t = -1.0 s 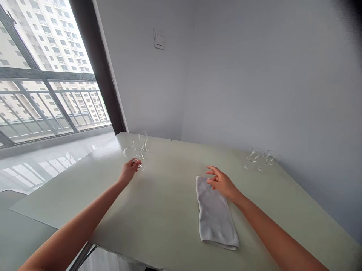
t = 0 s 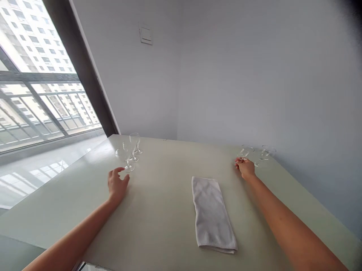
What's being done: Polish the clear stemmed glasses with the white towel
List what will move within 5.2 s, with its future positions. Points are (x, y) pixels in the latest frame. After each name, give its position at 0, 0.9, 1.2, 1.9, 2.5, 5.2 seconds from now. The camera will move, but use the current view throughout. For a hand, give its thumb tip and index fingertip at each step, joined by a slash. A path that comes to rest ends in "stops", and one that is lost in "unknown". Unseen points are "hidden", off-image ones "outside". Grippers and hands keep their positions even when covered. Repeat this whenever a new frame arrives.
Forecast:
white towel: (213, 215) (213, 215) (213, 215) (213, 215) (213, 215) (276, 172)
clear stemmed glass: (245, 154) (119, 173) (116, 169) (114, 171) stops
clear stemmed glass: (264, 156) (264, 156) (264, 156) (262, 156) (166, 185) (99, 191)
left hand: (127, 174)/(124, 169) (128, 175)/(129, 178) (124, 173)/(124, 175) (100, 179)/(90, 178) (172, 201)/(171, 188) (164, 231)/(165, 223)
right hand: (234, 160)/(237, 159) (208, 177)/(205, 172) (246, 175)/(245, 173) (249, 159)/(253, 161) (167, 199)/(163, 198) (258, 169)/(263, 166)

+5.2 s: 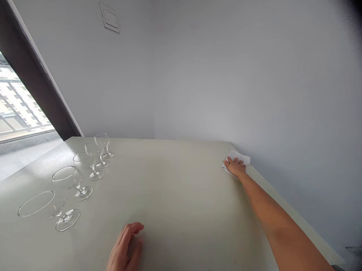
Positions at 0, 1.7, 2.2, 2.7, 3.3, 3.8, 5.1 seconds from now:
white towel: (238, 160) (187, 176) (176, 186) (176, 186) (193, 180) (165, 180) (178, 180)
clear stemmed glass: (103, 145) (103, 145) hidden hidden (160, 162) (160, 166) (172, 167)
left hand: (140, 237)/(141, 229) (124, 154)/(122, 154) unknown
right hand: (225, 160)/(228, 157) (181, 184)/(180, 173) (174, 196)/(170, 185) (174, 195)/(170, 182) (197, 168)/(196, 170) (164, 174)/(162, 164) (178, 173)/(177, 174)

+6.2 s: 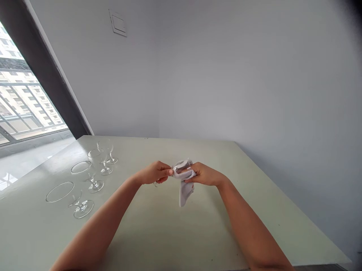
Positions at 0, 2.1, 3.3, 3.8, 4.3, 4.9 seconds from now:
white towel: (184, 179) (179, 184) (192, 160) (184, 169) (169, 185) (163, 198)
clear stemmed glass: (174, 172) (173, 157) (159, 155) (165, 154) (159, 151) (170, 156)
left hand: (174, 172)/(166, 180) (178, 164)/(177, 154) (165, 152)/(161, 153) (167, 153)/(167, 153) (168, 154)/(157, 148) (178, 163)/(168, 155)
right hand: (187, 182)/(178, 178) (175, 169)/(171, 175) (189, 156)/(189, 158) (189, 159)/(182, 159) (167, 175)/(166, 179) (176, 166)/(175, 163)

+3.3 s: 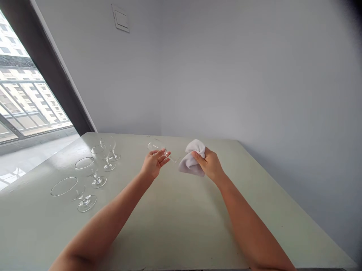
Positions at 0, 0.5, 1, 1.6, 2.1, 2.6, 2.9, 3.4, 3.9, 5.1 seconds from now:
white towel: (193, 158) (185, 167) (169, 182) (163, 195) (163, 195) (163, 195) (163, 195) (163, 195) (172, 188) (170, 174)
clear stemmed glass: (160, 152) (166, 151) (161, 148) (171, 154) (207, 149) (233, 146) stops
clear stemmed glass: (110, 148) (110, 148) (110, 148) (110, 148) (110, 148) (110, 148) (110, 148) (110, 148) hidden (166, 161)
left hand: (166, 150)/(162, 151) (169, 150)/(169, 151) (169, 151)/(158, 145) (179, 161)/(169, 152) (178, 172)/(176, 157) (175, 171)/(177, 162) (172, 168)/(173, 160) unknown
right hand: (190, 154)/(190, 156) (190, 156)/(183, 157) (168, 173)/(167, 177) (177, 164)/(176, 160) (205, 154)/(204, 153) (228, 148)/(228, 150) (216, 152)/(216, 151) (159, 188)/(158, 186) (167, 186)/(165, 182) (174, 168)/(170, 171)

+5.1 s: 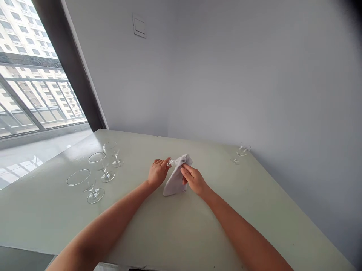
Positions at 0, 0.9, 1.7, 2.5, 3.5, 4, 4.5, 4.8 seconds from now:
white towel: (177, 175) (187, 180) (185, 174) (185, 172) (195, 167) (200, 172) (198, 157) (196, 165)
clear stemmed glass: (173, 163) (178, 176) (177, 167) (181, 164) (177, 170) (192, 180) (194, 155) (194, 153)
left hand: (168, 165)/(172, 160) (180, 182)/(180, 182) (176, 172)/(176, 173) (178, 168)/(179, 164) (175, 176)/(170, 181) (185, 184)/(186, 182) (188, 166)/(186, 152) (190, 170)/(189, 152)
right hand: (181, 169)/(177, 172) (192, 182)/(188, 183) (186, 177)/(183, 178) (191, 167)/(185, 169) (194, 181)/(188, 170) (201, 160)/(203, 172) (208, 153)/(199, 155) (194, 161)/(188, 158)

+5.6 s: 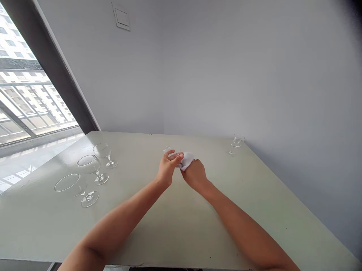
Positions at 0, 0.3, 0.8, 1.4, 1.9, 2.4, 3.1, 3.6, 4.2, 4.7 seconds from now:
white towel: (186, 160) (185, 173) (194, 149) (191, 159) (186, 157) (163, 187) (163, 187) (163, 187) (163, 187) (177, 175)
clear stemmed glass: (174, 156) (177, 155) (158, 142) (164, 146) (168, 154) (150, 139) (220, 145) (225, 144) (222, 146) (222, 146)
left hand: (182, 155)/(176, 150) (183, 157)/(183, 151) (165, 141)/(160, 138) (169, 144)/(172, 144) (184, 162)/(174, 145) (165, 143)/(154, 133) (186, 175)/(186, 166) (186, 175)/(187, 170) (168, 156)/(169, 157) (128, 160)/(117, 159)
right hand: (179, 167)/(177, 164) (184, 166)/(181, 167) (201, 147)/(194, 147) (190, 158)/(188, 155) (186, 156)/(179, 156) (168, 185)/(171, 172) (213, 150)/(211, 151) (220, 147)/(222, 146) (174, 183)/(171, 180) (179, 176)/(179, 177)

